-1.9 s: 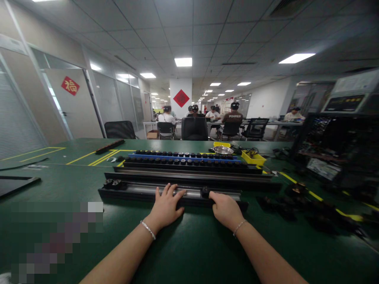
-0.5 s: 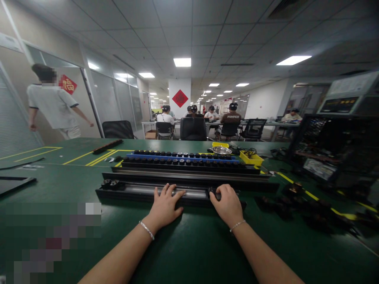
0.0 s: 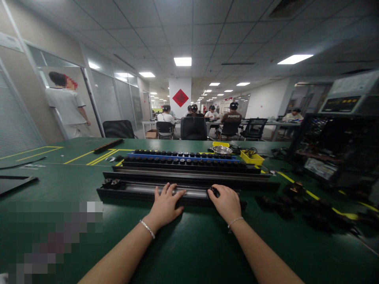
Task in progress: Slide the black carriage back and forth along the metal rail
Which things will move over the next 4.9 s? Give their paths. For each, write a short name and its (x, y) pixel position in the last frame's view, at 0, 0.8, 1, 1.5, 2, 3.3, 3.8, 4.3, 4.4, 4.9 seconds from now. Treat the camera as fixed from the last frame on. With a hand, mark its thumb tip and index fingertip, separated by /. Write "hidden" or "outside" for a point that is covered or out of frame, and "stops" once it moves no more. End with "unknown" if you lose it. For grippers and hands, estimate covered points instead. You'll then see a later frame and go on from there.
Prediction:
black roller carriage: (215, 192) (217, 192) (218, 192) (221, 192) (224, 192) (230, 192) (232, 191) (236, 191) stops
right hand: (211, 190)/(212, 188) (213, 190)/(214, 190) (214, 190)/(215, 190) (217, 190)/(218, 190) (220, 190)/(221, 191) (227, 191)/(228, 192) (229, 191)/(230, 192) (232, 191)/(234, 189) stops

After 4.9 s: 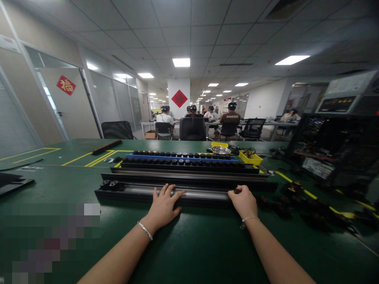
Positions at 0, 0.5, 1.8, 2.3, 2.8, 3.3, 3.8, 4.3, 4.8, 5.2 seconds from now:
black roller carriage: (237, 191) (240, 191) (254, 195) (261, 197) hidden hidden hidden hidden hidden hidden
black roller carriage: (113, 185) (113, 185) (113, 185) (113, 185) (113, 185) (115, 185) (117, 185) (123, 185) (126, 185) (129, 186)
right hand: (233, 191)/(235, 190) (235, 191)/(237, 190) (247, 194)/(251, 193) (258, 197)/(256, 193) (228, 192)/(224, 187) stops

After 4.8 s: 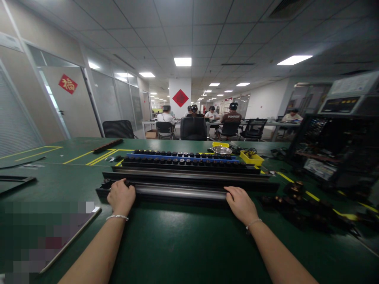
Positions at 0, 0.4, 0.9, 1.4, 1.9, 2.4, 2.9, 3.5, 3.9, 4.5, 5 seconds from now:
black roller carriage: (127, 184) (130, 184) (134, 184) (138, 185) (140, 185) (141, 185) (145, 186) (145, 186) (148, 186) (150, 186) (152, 186)
left hand: (130, 184)/(125, 180) (132, 184)/(128, 180) (138, 185)/(131, 179) (142, 185)/(135, 178) (143, 185)/(136, 179) (146, 186)/(140, 180) (149, 186)/(145, 180) (148, 186)/(144, 183) (152, 187)/(148, 185) (153, 186)/(149, 184) (155, 188)/(153, 185)

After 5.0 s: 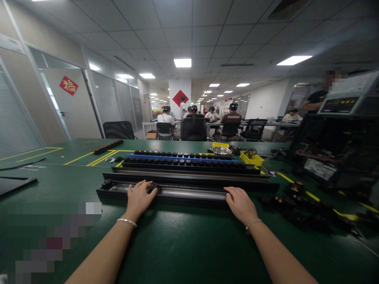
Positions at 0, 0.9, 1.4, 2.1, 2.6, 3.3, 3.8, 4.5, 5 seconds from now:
black roller carriage: (152, 187) (156, 188) (160, 188) (161, 188) (164, 188) (168, 189) (171, 189) (175, 190) (177, 190)
left hand: (155, 189)/(153, 186) (158, 190)/(156, 189) (161, 191)/(158, 191) (159, 189)/(160, 190) (161, 190)/(163, 191) (166, 192)/(166, 191) (169, 194)/(169, 190) (173, 198)/(173, 190) (175, 200)/(175, 190)

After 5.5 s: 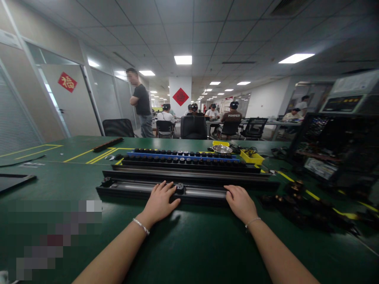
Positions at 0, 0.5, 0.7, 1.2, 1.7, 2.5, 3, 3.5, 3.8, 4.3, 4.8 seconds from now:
black roller carriage: (180, 189) (183, 189) (185, 189) (187, 189) (189, 189) (190, 189) (193, 189) (195, 189) stops
left hand: (179, 200)/(177, 188) (182, 201)/(180, 188) (184, 202)/(182, 188) (187, 203)/(184, 188) (188, 204)/(186, 188) (189, 206)/(187, 192) (189, 207)/(189, 192) (190, 208)/(191, 192) stops
right hand: (229, 192)/(224, 187) (229, 192)/(224, 187) (229, 192)/(224, 187) (229, 192)/(224, 187) (229, 192)/(224, 187) (229, 192)/(224, 187) (229, 192)/(224, 187) (203, 200)/(199, 192) (203, 203)/(198, 195) stops

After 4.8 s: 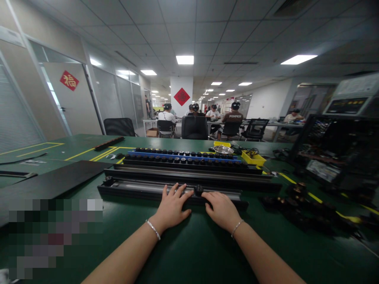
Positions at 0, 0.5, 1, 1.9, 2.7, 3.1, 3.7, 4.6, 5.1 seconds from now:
black roller carriage: (199, 190) (202, 191) (204, 191) (207, 191) (210, 191) (213, 192) (218, 192) (222, 192) (225, 192)
right hand: (207, 203)/(201, 197) (209, 202)/(204, 197) (211, 202)/(207, 199) (213, 202)/(212, 201) (215, 201)/(216, 202) (218, 199)/(220, 202) (220, 195)/(223, 203) (219, 193)/(221, 188) (223, 193)/(223, 192)

